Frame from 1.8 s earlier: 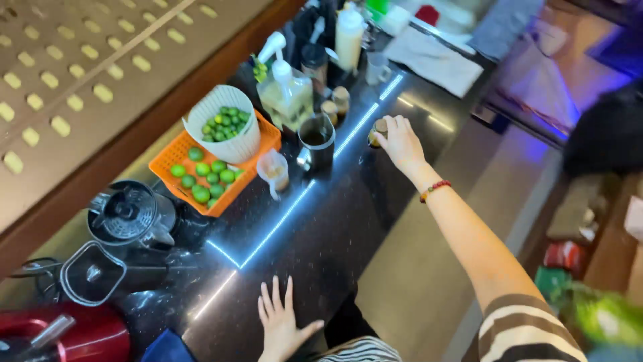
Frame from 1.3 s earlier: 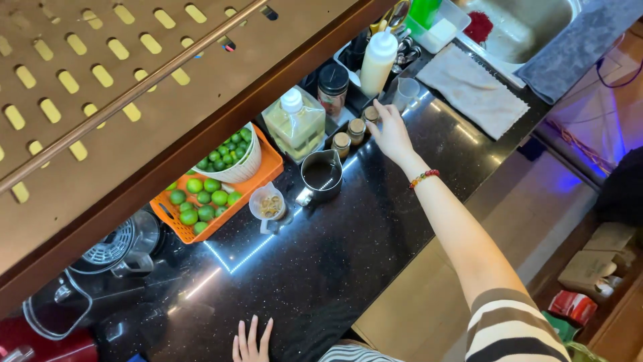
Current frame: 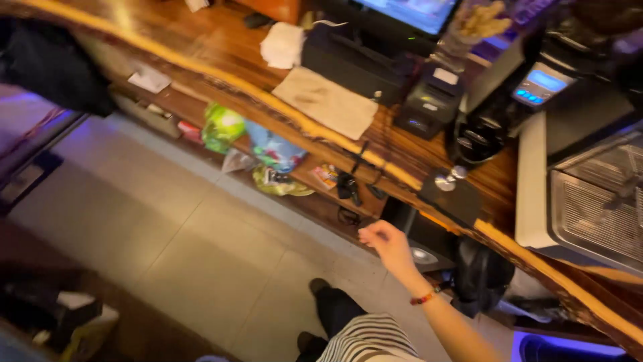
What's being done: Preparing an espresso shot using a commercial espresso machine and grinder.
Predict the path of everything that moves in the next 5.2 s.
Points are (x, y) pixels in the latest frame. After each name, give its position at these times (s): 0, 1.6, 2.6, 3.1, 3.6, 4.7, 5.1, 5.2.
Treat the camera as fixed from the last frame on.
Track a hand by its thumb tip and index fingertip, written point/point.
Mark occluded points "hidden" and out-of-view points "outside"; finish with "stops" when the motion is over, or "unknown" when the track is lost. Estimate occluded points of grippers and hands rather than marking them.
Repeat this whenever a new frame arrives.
right hand: (360, 241)/(361, 244) (498, 359)/(480, 351) outside outside outside outside outside outside

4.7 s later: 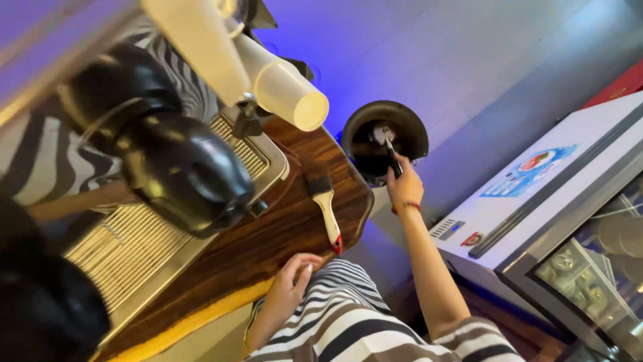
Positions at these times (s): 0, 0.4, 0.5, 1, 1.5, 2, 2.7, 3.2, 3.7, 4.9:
steel portafilter with black handle: (390, 149) (386, 141) (386, 140) (360, 173) (359, 162) (366, 146) (362, 132) (353, 148) stops
brush with cream, red-tipped handle: (325, 205) (325, 205) (325, 205) (325, 205) (332, 170) (429, 171) (409, 125) (392, 130) (383, 130) (384, 137)
left hand: (310, 267)/(318, 262) (326, 238)/(336, 234) (335, 230)/(344, 225) (371, 206)/(371, 191) (357, 192)/(351, 192) (363, 164)/(355, 166) (360, 149)/(346, 150) (351, 154)/(338, 165) (354, 161)/(341, 171) (356, 174)/(343, 169)
right hand: (391, 165)/(399, 152) (389, 160)/(398, 145) (391, 167)/(401, 159) (369, 206)/(355, 207) (336, 195)/(341, 180) (441, 182)/(427, 169) (420, 135)/(405, 127) (399, 141)/(398, 139) (389, 142)/(386, 138) (400, 152)/(383, 143)

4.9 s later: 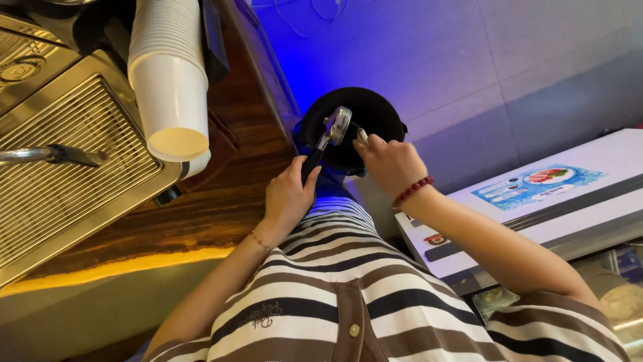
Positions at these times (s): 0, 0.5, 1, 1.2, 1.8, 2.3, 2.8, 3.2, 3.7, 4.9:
steel portafilter with black handle: (325, 142) (326, 148) (308, 168) (308, 178) (313, 161) (316, 170) (314, 186) (301, 200) (314, 199) (325, 177)
brush with cream, red-tipped handle: (362, 135) (362, 154) (401, 186) (403, 182) (383, 147) (384, 151) (404, 161) (428, 171) (362, 239) (391, 177)
left hand: (320, 170)/(308, 160) (316, 174)/(306, 160) (298, 189)/(309, 191) (301, 195)/(311, 197) (308, 183)/(310, 185) (311, 190)/(312, 199) (303, 204)/(307, 215) (293, 210)/(300, 222) (305, 213)/(305, 219) (326, 206)/(316, 203)
right hand: (375, 155)/(360, 140) (376, 171)/(361, 158) (413, 183)/(389, 188) (402, 193)/(393, 179) (393, 135)/(373, 144) (386, 140)/(370, 146) (395, 150)/(391, 157) (422, 161)/(417, 163) (337, 233)/(350, 217) (396, 156)/(396, 163)

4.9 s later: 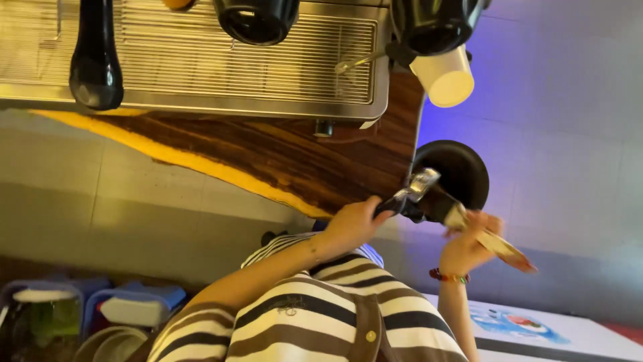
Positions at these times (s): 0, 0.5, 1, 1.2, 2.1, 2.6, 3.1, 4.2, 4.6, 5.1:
steel portafilter with black handle: (405, 194) (366, 209) (241, 268) (197, 279) (83, 181) (133, 114) (135, 95) (171, 99) (178, 99) (179, 97)
brush with cream, red-tipped handle: (472, 227) (432, 219) (369, 184) (385, 212) hidden hidden hidden hidden hidden hidden
left hand: (391, 216)/(378, 209) (352, 225)/(346, 232) (240, 285)/(243, 294) (199, 301)/(209, 306) (97, 213)/(106, 210) (126, 143)/(134, 145) (127, 118)/(131, 126) (140, 113)/(146, 119) (136, 109)/(149, 110) (129, 104)/(144, 110)
right hand: (484, 214)/(475, 220) (429, 210)/(432, 210) (380, 185)/(383, 168) (337, 225)/(334, 207) (135, 225)/(125, 234) (125, 148)/(130, 130) (141, 51)/(155, 56) (165, 143)/(186, 134) (182, 151)/(190, 149) (187, 157)/(196, 153)

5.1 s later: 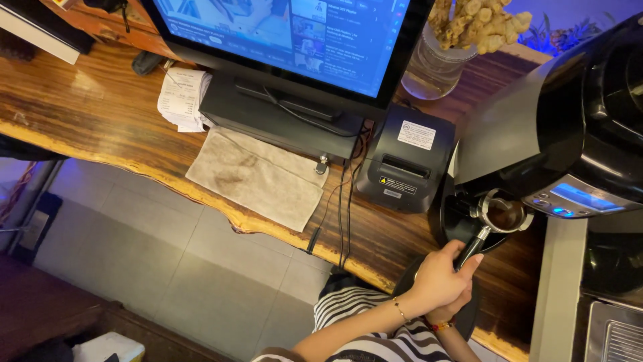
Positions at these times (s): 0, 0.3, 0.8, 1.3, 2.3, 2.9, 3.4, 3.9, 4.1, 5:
steel portafilter with black handle: (484, 233) (487, 229) (498, 225) (502, 223) (508, 232) (505, 234) stops
left hand: (480, 258)/(467, 253) (483, 254)/(469, 250) (490, 252)/(473, 248) (494, 252)/(478, 243) (440, 214)/(418, 207) (409, 115)/(393, 112) (406, 110)/(393, 103) (416, 96)/(403, 95) (411, 103)/(399, 100) (408, 102)/(393, 99)
right hand: (449, 283)/(450, 275) (464, 325)/(457, 312) (488, 319)/(469, 300) (491, 278)/(466, 261) (495, 279)/(466, 273) (491, 280)/(454, 284) (491, 281)/(453, 286) stops

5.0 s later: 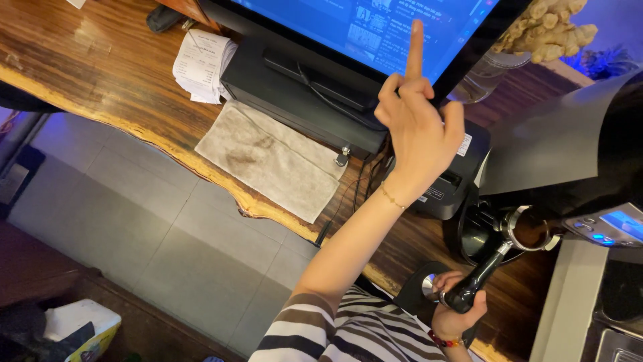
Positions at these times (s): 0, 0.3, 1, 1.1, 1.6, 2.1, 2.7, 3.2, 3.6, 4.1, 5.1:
steel portafilter with black handle: (503, 248) (506, 245) (500, 243) (503, 243) (495, 233) (489, 233) (482, 230) (476, 232) (472, 233) stops
left hand: (442, 103)/(429, 99) (432, 120)/(418, 111) (475, 284)/(477, 261) (481, 294)/(483, 269) (486, 279)/(479, 250) (480, 259)/(482, 260) (470, 243)/(475, 264) (464, 243)/(464, 265) (460, 245)/(459, 267) (461, 243)/(460, 265) (457, 243)/(456, 268)
right hand: (485, 293)/(448, 290) (486, 290)/(448, 289) (480, 298)/(461, 283) (471, 301)/(453, 288) (462, 281)/(447, 277) (467, 281)/(445, 284) (471, 276)/(470, 284) (454, 279)/(447, 290) (454, 274)/(451, 283) (456, 276)/(448, 292) (463, 272)/(452, 285)

